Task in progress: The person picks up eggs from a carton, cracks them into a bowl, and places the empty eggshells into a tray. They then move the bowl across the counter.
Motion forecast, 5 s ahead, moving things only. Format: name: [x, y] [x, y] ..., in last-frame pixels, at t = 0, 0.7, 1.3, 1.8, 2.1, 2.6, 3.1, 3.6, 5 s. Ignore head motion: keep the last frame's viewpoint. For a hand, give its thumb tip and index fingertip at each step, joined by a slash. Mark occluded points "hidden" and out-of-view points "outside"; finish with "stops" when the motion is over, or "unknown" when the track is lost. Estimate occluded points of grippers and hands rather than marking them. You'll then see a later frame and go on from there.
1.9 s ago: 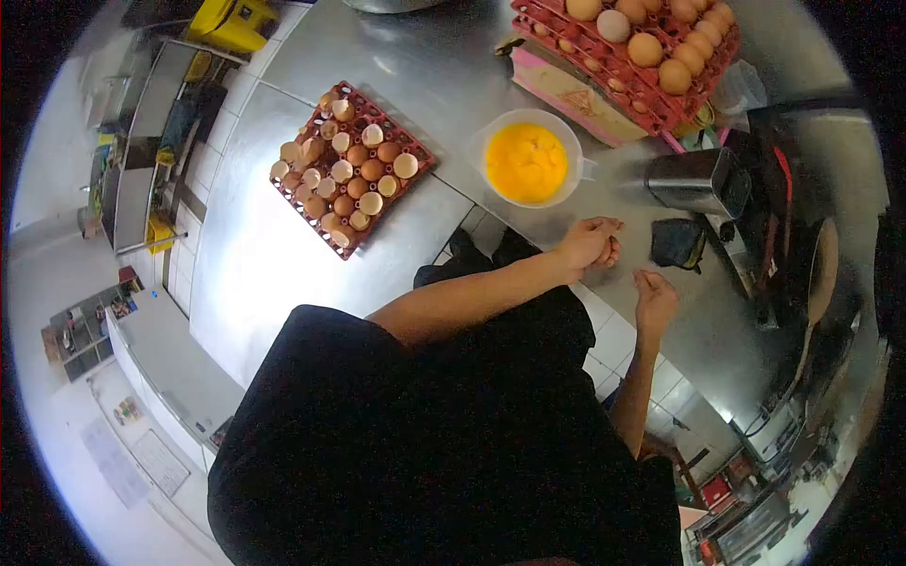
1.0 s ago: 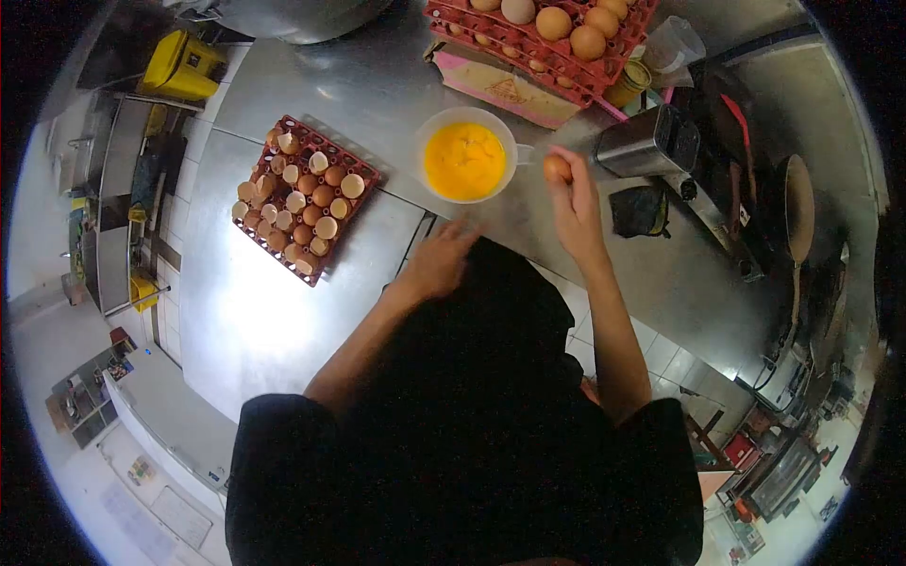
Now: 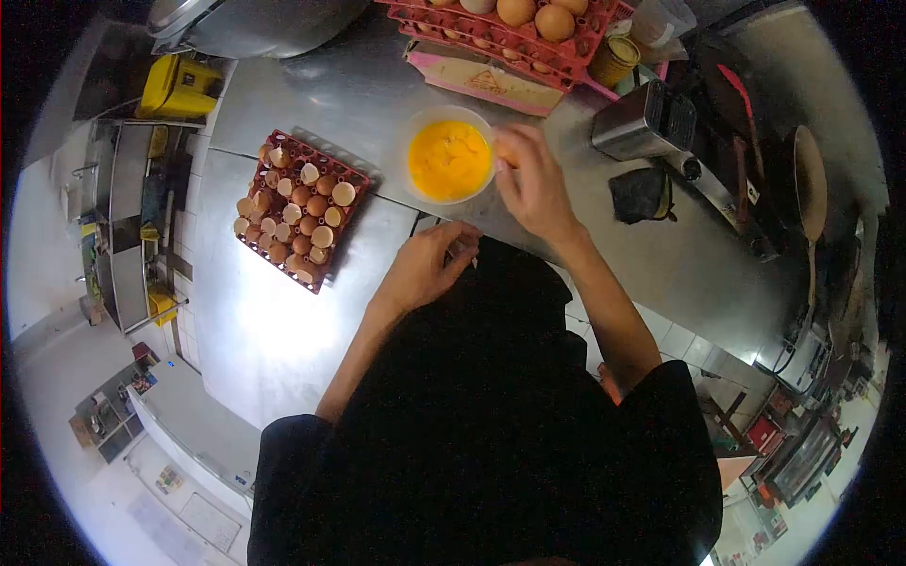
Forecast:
brown egg: [505, 150] [451, 153] [438, 147] [439, 148] [445, 132] [360, 166] hidden hidden hidden
brown egg: [300, 195] [300, 195] [300, 195] [300, 195] [300, 195] [300, 195] [291, 195] [282, 194] [496, 144]
brown egg: [302, 245] [302, 245] [302, 245] [302, 245] [302, 245] [302, 245] [302, 245] hidden [344, 220]
left hand: [471, 251]/[475, 235] [437, 187]/[427, 152] [429, 165]/[432, 137] [426, 156]/[428, 136] [403, 155]/[407, 125] [360, 189]/[343, 151] [259, 253]/[249, 239] [300, 248]/[294, 239] [314, 218]/[339, 202]
right hand: [507, 157]/[508, 129] [454, 147]/[453, 128] [437, 154]/[436, 140] [441, 155]/[436, 143] [463, 152]/[437, 127] [375, 185]/[364, 141] [294, 202]/[279, 195] [283, 206]/[275, 178] [486, 159]/[480, 126]

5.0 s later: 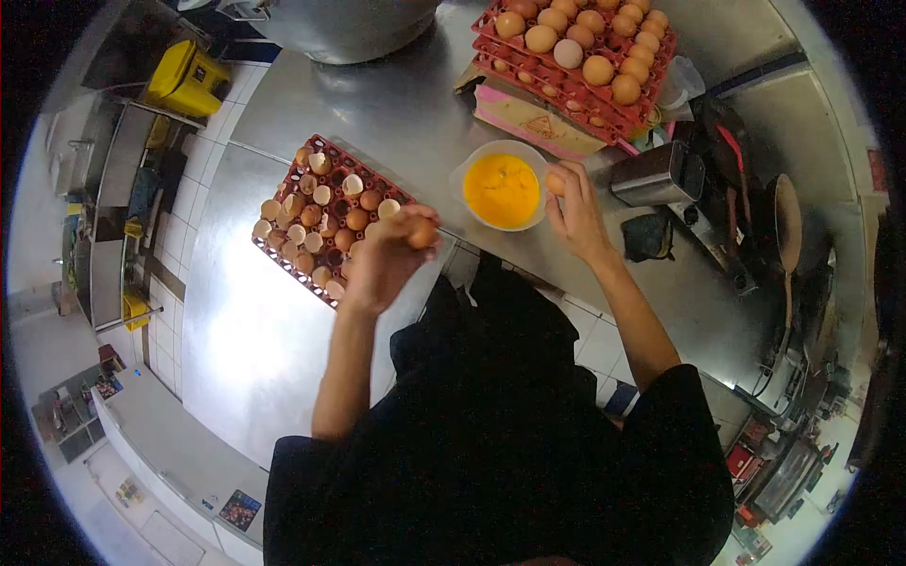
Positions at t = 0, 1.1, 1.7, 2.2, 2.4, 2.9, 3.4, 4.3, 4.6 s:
brown egg: [556, 183] [515, 186] [518, 178] [521, 180] [516, 178] [333, 252] hidden hidden hidden
brown egg: [420, 232] [482, 196] [479, 190] [402, 242] [375, 262] [318, 305] [460, 226] [543, 178] [512, 184]
left hand: [408, 223]/[430, 212] [508, 199]/[504, 172] [509, 189]/[499, 167] [504, 188]/[497, 168] [502, 188]/[491, 165] [327, 293]/[314, 284] [422, 233]/[407, 196] [516, 217]/[512, 181] [506, 209]/[502, 179]
right hand: [549, 194]/[550, 165] [513, 197]/[510, 179] [522, 193]/[520, 164] [527, 198]/[529, 169] [519, 197]/[519, 168] [343, 265]/[324, 240] [444, 245]/[441, 212] [532, 184]/[535, 158] [511, 189]/[504, 174]

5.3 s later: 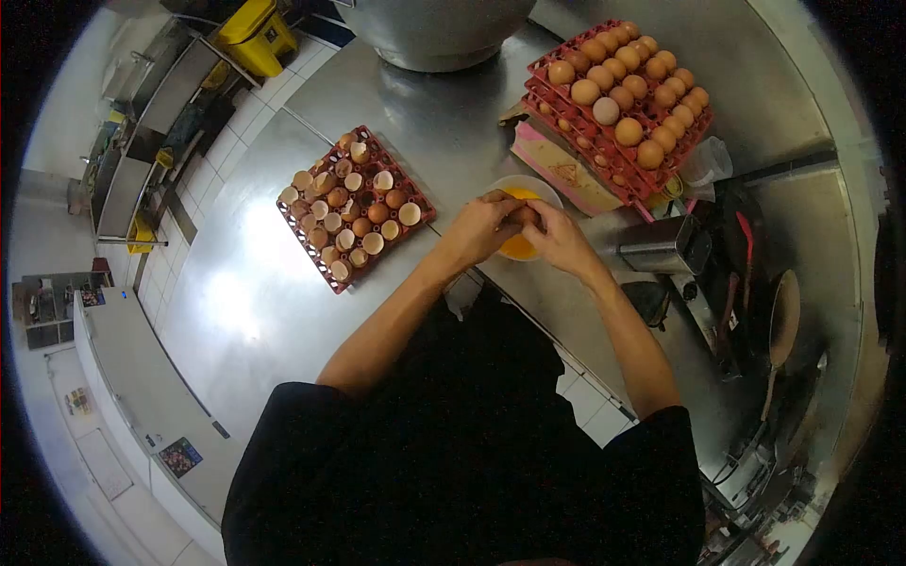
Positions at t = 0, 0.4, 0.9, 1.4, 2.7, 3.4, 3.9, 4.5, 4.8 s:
brown egg: [521, 215] [523, 213] [523, 215] [524, 215] [531, 216] [536, 202] [547, 205] hidden hidden
left hand: [519, 228]/[525, 207] [519, 227]/[527, 204] [518, 229]/[524, 199] [518, 227]/[526, 203] [523, 224]/[525, 201] [534, 223]/[544, 196] [539, 215]/[540, 196] [338, 246]/[325, 224] [345, 206]/[336, 184]
right hand: [525, 225]/[522, 208] [524, 224]/[522, 209] [527, 224]/[521, 210] [523, 225]/[523, 206] [541, 221]/[533, 203] [559, 217]/[556, 190] [557, 213]/[548, 189] [367, 215]/[374, 206] [381, 215]/[375, 205]

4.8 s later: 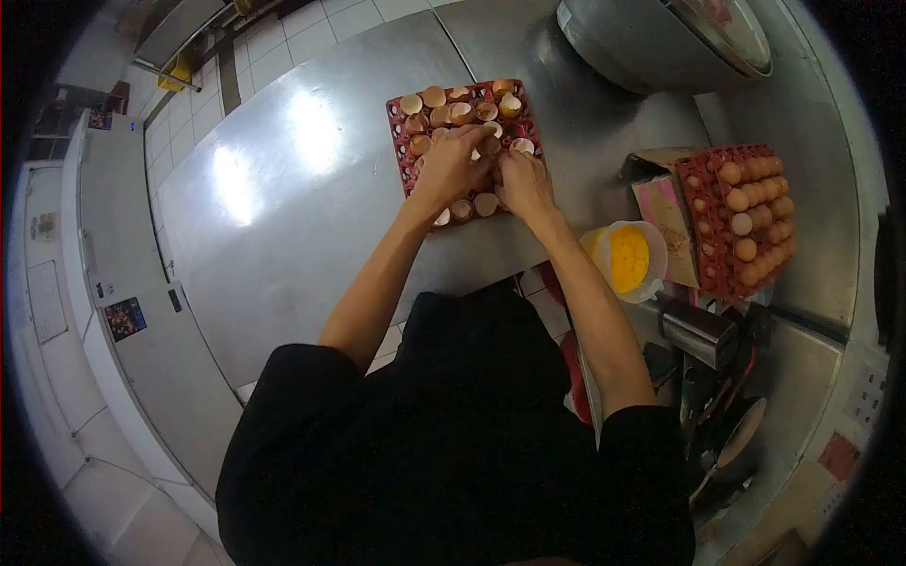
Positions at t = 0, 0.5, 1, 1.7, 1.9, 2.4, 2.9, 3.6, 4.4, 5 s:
brown egg: [507, 174] [515, 171] [526, 166] [663, 289] [664, 289] [651, 271] [649, 266] [652, 266] [655, 271] [666, 272]
left hand: [489, 157]/[491, 129] [489, 157]/[493, 128] [496, 160]/[497, 133] [623, 262]/[637, 245] [633, 282]/[650, 266] [653, 275]/[661, 258] [651, 272]/[654, 253] [651, 274]/[661, 258] [647, 270]/[657, 264] [642, 250]/[644, 240]
right hand: [503, 180]/[503, 167] [501, 189]/[504, 167] [522, 172]/[526, 154] [657, 295]/[668, 278] [655, 293]/[669, 277] [653, 271]/[644, 259] [648, 273]/[647, 254] [651, 274]/[646, 251] [654, 278]/[648, 263] [662, 287]/[677, 268]

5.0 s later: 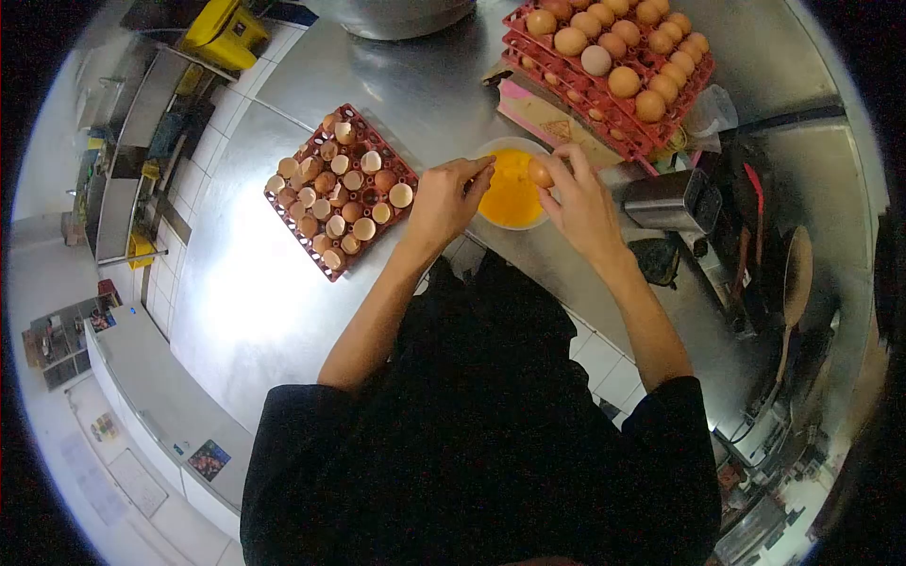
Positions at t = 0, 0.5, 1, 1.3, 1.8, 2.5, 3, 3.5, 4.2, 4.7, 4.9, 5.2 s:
brown egg: [539, 173] [542, 170] [361, 187] [367, 193] stops
brown egg: [384, 180] [384, 180] [383, 179] [382, 178] [411, 198] [563, 186] [521, 182] [517, 179] [520, 177] [528, 174] [472, 175] [362, 166]
left hand: [488, 172]/[489, 160] [491, 156]/[487, 156] [338, 200]/[331, 198] [327, 196]/[317, 192] [353, 195]/[351, 179] [493, 206]/[491, 185] [513, 197]/[517, 165] [518, 188]/[521, 167] [508, 186]/[512, 162] [515, 181]/[515, 162] [451, 187]/[444, 163] [299, 234]/[299, 223]
right hand: [544, 190]/[542, 161] [539, 184]/[546, 161] [360, 200]/[365, 174] [375, 188]/[375, 171] [422, 183]/[395, 180] [554, 199]/[561, 169] [522, 190]/[517, 174] [520, 184]/[516, 171] [534, 193]/[523, 167] [531, 196]/[533, 161] [465, 198]/[460, 159] [371, 196]/[365, 168]

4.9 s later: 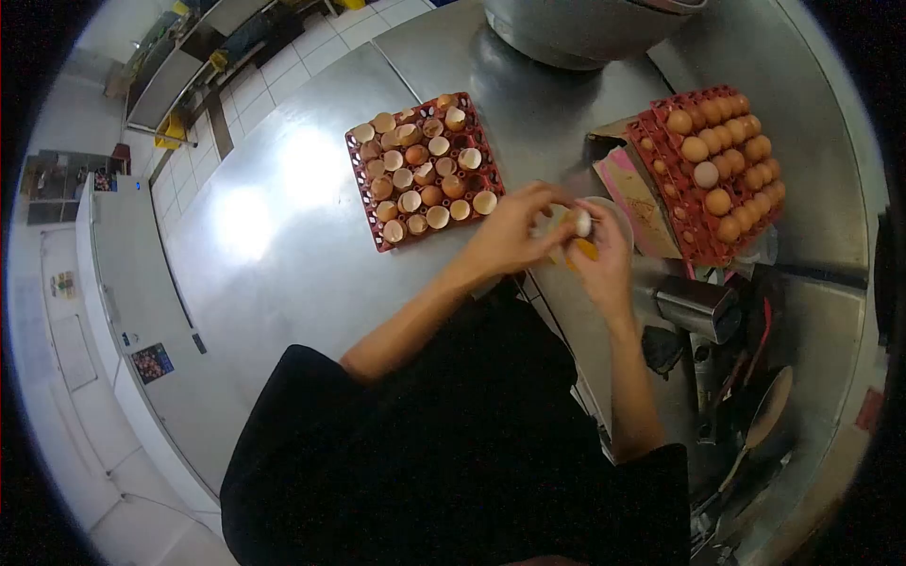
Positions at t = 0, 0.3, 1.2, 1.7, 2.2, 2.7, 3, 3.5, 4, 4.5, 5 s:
brown egg: [578, 222] [467, 160] hidden hidden hidden hidden hidden hidden hidden hidden hidden
brown egg: [432, 195] [432, 195] [430, 185] [525, 191] [634, 262] [636, 262] [609, 252] [603, 248] [601, 246] [602, 245] [616, 239]
left hand: [566, 227]/[567, 202] [391, 195]/[390, 184] [372, 226]/[372, 220] [399, 215]/[395, 200] [585, 270]/[595, 247] [599, 267]/[608, 242] [605, 260]/[621, 239] [602, 257]/[608, 236] [601, 254]/[606, 235] [607, 255]/[606, 232] [587, 245]/[609, 231]
right hand: [563, 238]/[575, 204] [466, 192]/[474, 164] [427, 194]/[433, 167] [540, 193]/[521, 172] [626, 273]/[637, 249] [630, 268]/[646, 248] [616, 253]/[606, 243] [604, 258]/[603, 238] [603, 255]/[602, 241] [611, 260]/[611, 235] [633, 263]/[631, 232]

